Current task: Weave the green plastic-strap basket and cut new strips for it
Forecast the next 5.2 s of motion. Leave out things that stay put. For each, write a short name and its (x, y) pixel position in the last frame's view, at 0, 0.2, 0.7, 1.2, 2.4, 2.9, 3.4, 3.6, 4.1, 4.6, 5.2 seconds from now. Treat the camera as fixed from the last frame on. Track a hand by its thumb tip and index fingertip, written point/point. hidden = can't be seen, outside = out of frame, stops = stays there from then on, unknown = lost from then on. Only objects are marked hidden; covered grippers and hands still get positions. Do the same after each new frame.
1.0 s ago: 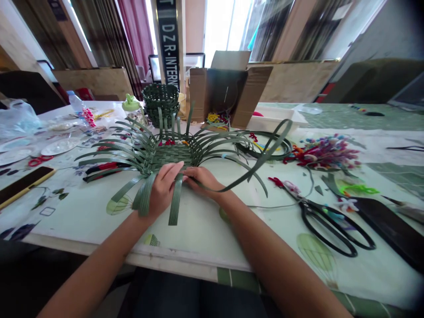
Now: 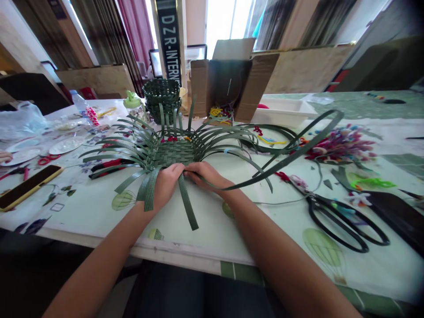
long green plastic strip: (291, 160) (293, 162) (271, 149) (261, 142) (254, 121) (251, 185) (364, 190) (353, 167) (331, 164) (342, 194) (325, 183)
right hand: (187, 173)/(186, 181) (188, 173)/(189, 181) (193, 180)/(190, 173) (195, 167)/(198, 168) (193, 165)/(188, 156) (189, 170)/(181, 169) (239, 166)/(232, 159) (231, 156)/(226, 152) (295, 182)/(281, 183) (299, 165)/(294, 163) (236, 194)/(219, 185)

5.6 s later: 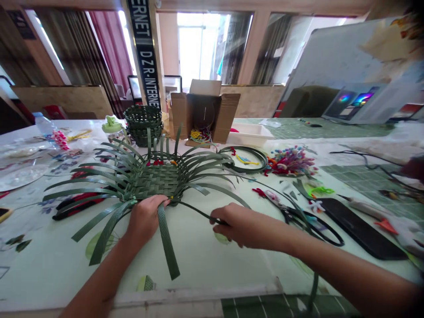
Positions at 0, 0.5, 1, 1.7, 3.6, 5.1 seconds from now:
unfinished green woven basket: (154, 180) (154, 180) (152, 180) (153, 179) (136, 192) (137, 189)
long green plastic strip: (291, 205) (225, 194) (230, 143) (196, 145) (246, 141) (240, 145)
left hand: (168, 202)/(168, 201) (165, 201)/(165, 197) (167, 203)/(167, 198) (166, 207)/(167, 201) (142, 217)/(143, 213) (139, 215)/(145, 212)
right hand: (218, 222)/(219, 232) (234, 199)/(246, 204) (240, 129)/(237, 132) (202, 127)/(207, 128) (176, 204)/(170, 207) (148, 216)/(151, 213)

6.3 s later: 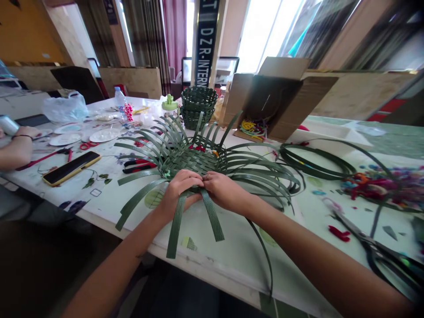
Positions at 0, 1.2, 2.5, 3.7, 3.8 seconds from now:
long green plastic strip: (338, 140) (335, 144) (361, 141) (294, 125) (266, 105)
right hand: (206, 188)/(202, 193) (202, 190)/(205, 197) (235, 192)/(228, 191) (302, 78)/(323, 80) (265, 65)/(282, 66)

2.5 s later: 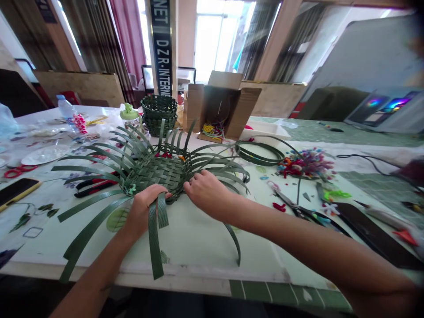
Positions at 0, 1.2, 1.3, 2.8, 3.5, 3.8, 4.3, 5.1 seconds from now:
long green plastic strip: (272, 137) (229, 128) (207, 113) (260, 166) (154, 146) (169, 151) (170, 160) (173, 155)
right hand: (198, 193)/(192, 193) (225, 93)/(241, 94) (198, 81)/(213, 83) (175, 182)/(181, 184) (154, 161)/(162, 171) (187, 177)/(185, 183) (181, 183)/(178, 188) (179, 180)/(187, 184)

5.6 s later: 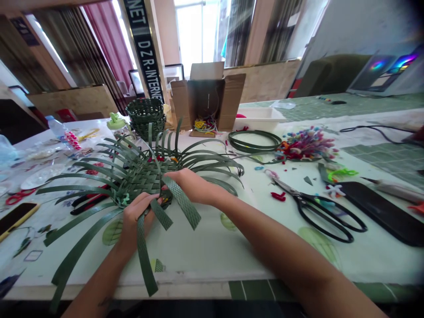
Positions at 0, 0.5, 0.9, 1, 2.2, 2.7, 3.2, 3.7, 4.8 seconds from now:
long green plastic strip: (158, 163) (153, 166) (243, 168) (243, 170) (274, 213) (268, 256) (283, 239) (278, 244) (240, 261)
left hand: (158, 203)/(157, 214) (159, 202)/(161, 197) (156, 200)/(159, 195) (156, 200)/(158, 196) (159, 201)/(163, 197) (163, 200)/(168, 198) (157, 202)/(162, 194) (141, 238)/(145, 228) (147, 217)/(158, 207)
right hand: (167, 190)/(173, 192) (166, 195)/(167, 196) (175, 194)/(180, 190) (175, 193)/(182, 189) (168, 189)/(163, 188) (177, 204)/(163, 185) (183, 191)/(171, 188) (176, 188)/(172, 189) (171, 204)/(170, 203)

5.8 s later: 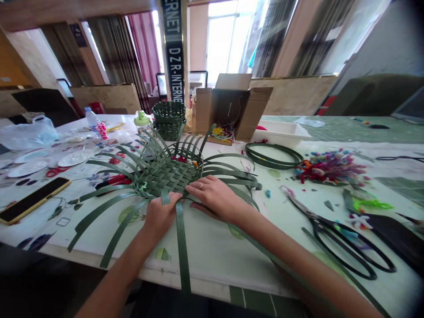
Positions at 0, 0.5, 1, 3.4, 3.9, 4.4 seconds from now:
unfinished green woven basket: (167, 177) (165, 177) (163, 176) (164, 177) (152, 169) (162, 174)
long green plastic strip: (272, 257) (330, 168) (238, 157) (283, 133) (255, 168) (225, 205)
left hand: (177, 200)/(183, 197) (180, 198)/(182, 198) (184, 195)/(186, 194) (181, 193)/(181, 190) (178, 202)/(179, 206) (181, 188)/(174, 203)
right hand: (190, 202)/(189, 197) (187, 186)/(188, 186) (184, 183)/(188, 187) (201, 178)/(202, 186) unknown

